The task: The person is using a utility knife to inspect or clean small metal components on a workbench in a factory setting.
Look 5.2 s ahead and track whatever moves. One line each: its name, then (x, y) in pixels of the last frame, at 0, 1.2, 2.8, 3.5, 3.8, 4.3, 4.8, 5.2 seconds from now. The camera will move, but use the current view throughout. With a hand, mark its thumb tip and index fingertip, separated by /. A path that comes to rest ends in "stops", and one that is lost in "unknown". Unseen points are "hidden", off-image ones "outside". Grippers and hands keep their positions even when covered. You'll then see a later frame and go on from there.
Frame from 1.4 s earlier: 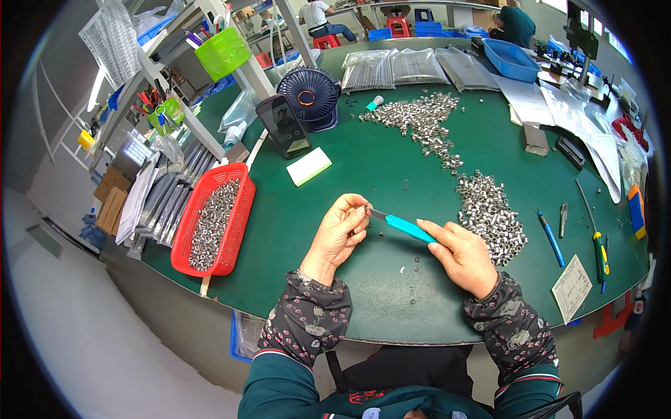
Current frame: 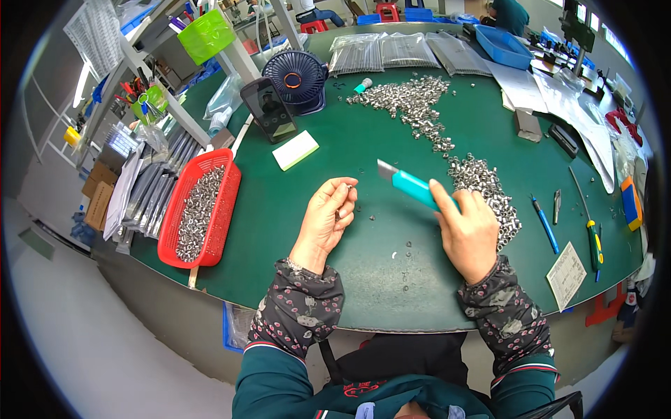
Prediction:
teal utility knife: (414, 188) (400, 218) (423, 185) (471, 139) (487, 133) (482, 134) (451, 159) (404, 212)
small metal component: (349, 186) (358, 198) (346, 207) hidden hidden hidden hidden hidden
left hand: (344, 187)/(353, 184) (351, 189)/(355, 199) (344, 188)/(352, 194) (278, 154)/(279, 158) (431, 207)/(437, 192) (442, 205)/(446, 201) (401, 199)/(401, 195) (348, 194)/(351, 189)
right hand: (446, 216)/(439, 189) (423, 238)/(419, 212) (450, 217)/(447, 187) (480, 178)/(491, 149) (493, 172)/(505, 146) (488, 173)/(501, 146) (467, 192)/(472, 163) (430, 234)/(426, 207)

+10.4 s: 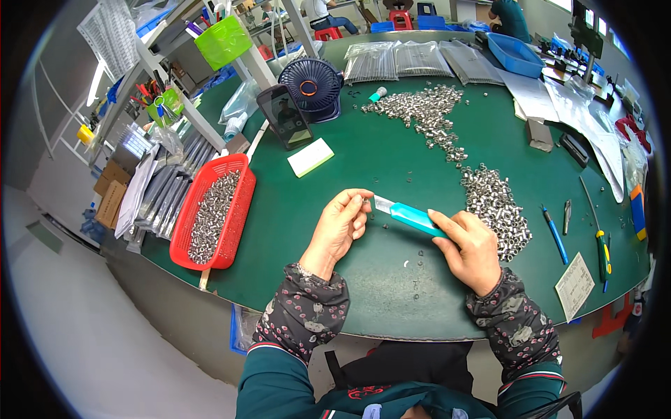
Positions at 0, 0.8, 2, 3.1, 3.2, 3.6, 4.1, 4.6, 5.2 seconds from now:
teal utility knife: (413, 217) (409, 224) (406, 226) (517, 153) (516, 154) (501, 153) (416, 219) (410, 228) (409, 225)
left hand: (358, 196)/(367, 199) (357, 196)/(366, 203) (361, 196)/(366, 213) (424, 215)/(425, 209) (441, 221)/(441, 212) (454, 214)/(449, 207) (356, 202)/(354, 195) (362, 203)/(365, 202) (364, 201)/(367, 209)
right hand: (439, 241)/(435, 215) (435, 243)/(431, 218) (434, 246)/(428, 219) (497, 180)/(506, 186) (503, 176)/(505, 186) (491, 180)/(498, 181) (437, 243)/(438, 219) (432, 248)/(428, 227) (437, 244)/(433, 220)

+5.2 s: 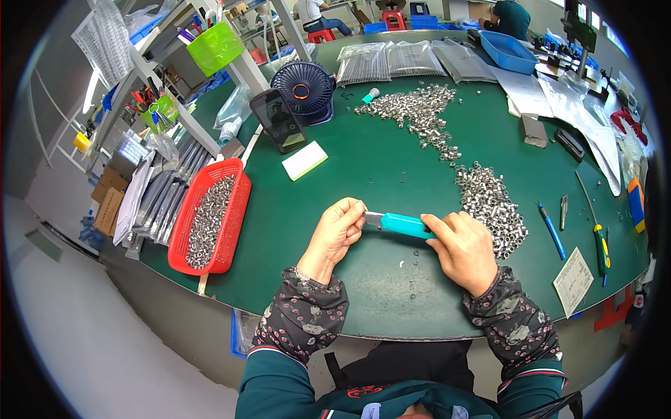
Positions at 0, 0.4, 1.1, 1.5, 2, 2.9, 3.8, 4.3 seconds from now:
teal utility knife: (405, 225) (405, 225) (411, 216) (405, 228) (410, 213) (406, 228) (473, 155) (514, 134)
left hand: (359, 202)/(363, 211) (357, 200)/(361, 215) (352, 196)/(363, 198) (355, 200)/(361, 205) (349, 196)/(359, 210) (359, 204)/(365, 204) (359, 196)/(366, 197) (442, 186)/(438, 177)
right hand: (433, 244)/(429, 220) (435, 243)/(430, 218) (438, 240)/(437, 215) (430, 247)/(427, 225) (435, 241)/(434, 216) (430, 248)/(427, 225) (483, 193)/(487, 170) (512, 173)/(518, 155)

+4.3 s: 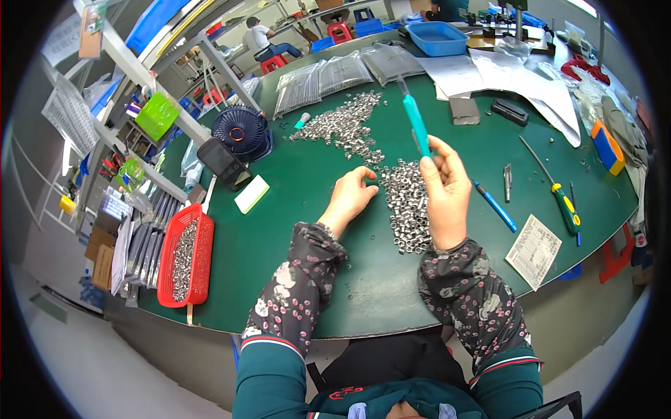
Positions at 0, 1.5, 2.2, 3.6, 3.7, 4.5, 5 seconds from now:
teal utility knife: (416, 124) (335, 240) (335, 228) (335, 226) (335, 228) (338, 239) (335, 233)
left hand: (376, 189)/(372, 182) (287, 225)/(296, 226) (286, 221)/(298, 230) (289, 222)/(297, 223) stops
right hand: (422, 161)/(428, 142) (359, 253)/(351, 233) (364, 243)/(355, 221) (362, 245)/(353, 221) (362, 245)/(355, 222) (359, 252)/(354, 237) (363, 246)/(354, 223)

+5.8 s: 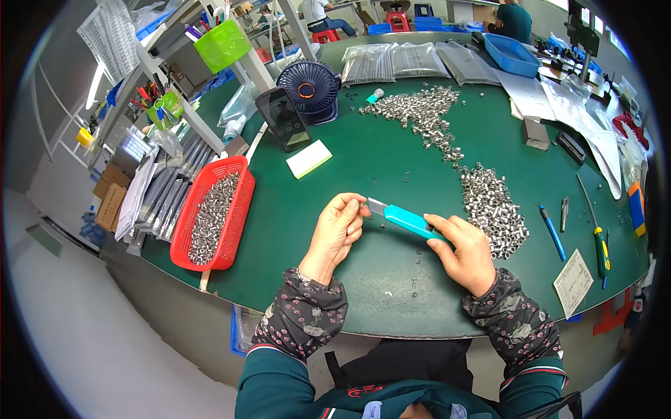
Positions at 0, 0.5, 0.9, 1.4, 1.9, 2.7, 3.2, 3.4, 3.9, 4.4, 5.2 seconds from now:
teal utility knife: (408, 221) (405, 229) (405, 227) (404, 226) (426, 211) (405, 227) (446, 172) (496, 137) (482, 143) (412, 215) (408, 226)
small metal component: hidden hidden hidden hidden hidden hidden hidden hidden hidden (359, 200) (366, 211)
left hand: (351, 199)/(361, 201) (357, 203)/(363, 202) (357, 203)/(365, 209) (355, 200)/(362, 215) (351, 199)/(361, 203) (358, 207)/(365, 205) (349, 199)/(354, 202) (426, 214)/(424, 211) (449, 203)/(448, 204) (354, 196)/(362, 197) (361, 200)/(365, 210)
right hand: (432, 243)/(431, 219) (426, 247)/(423, 227) (430, 246)/(428, 222) (432, 246)/(428, 220) (447, 231)/(445, 206) (429, 246)/(425, 224) (461, 204)/(465, 179) (499, 172)/(504, 156) (487, 176)/(492, 158) (433, 237)/(431, 214) (433, 245)/(430, 222)

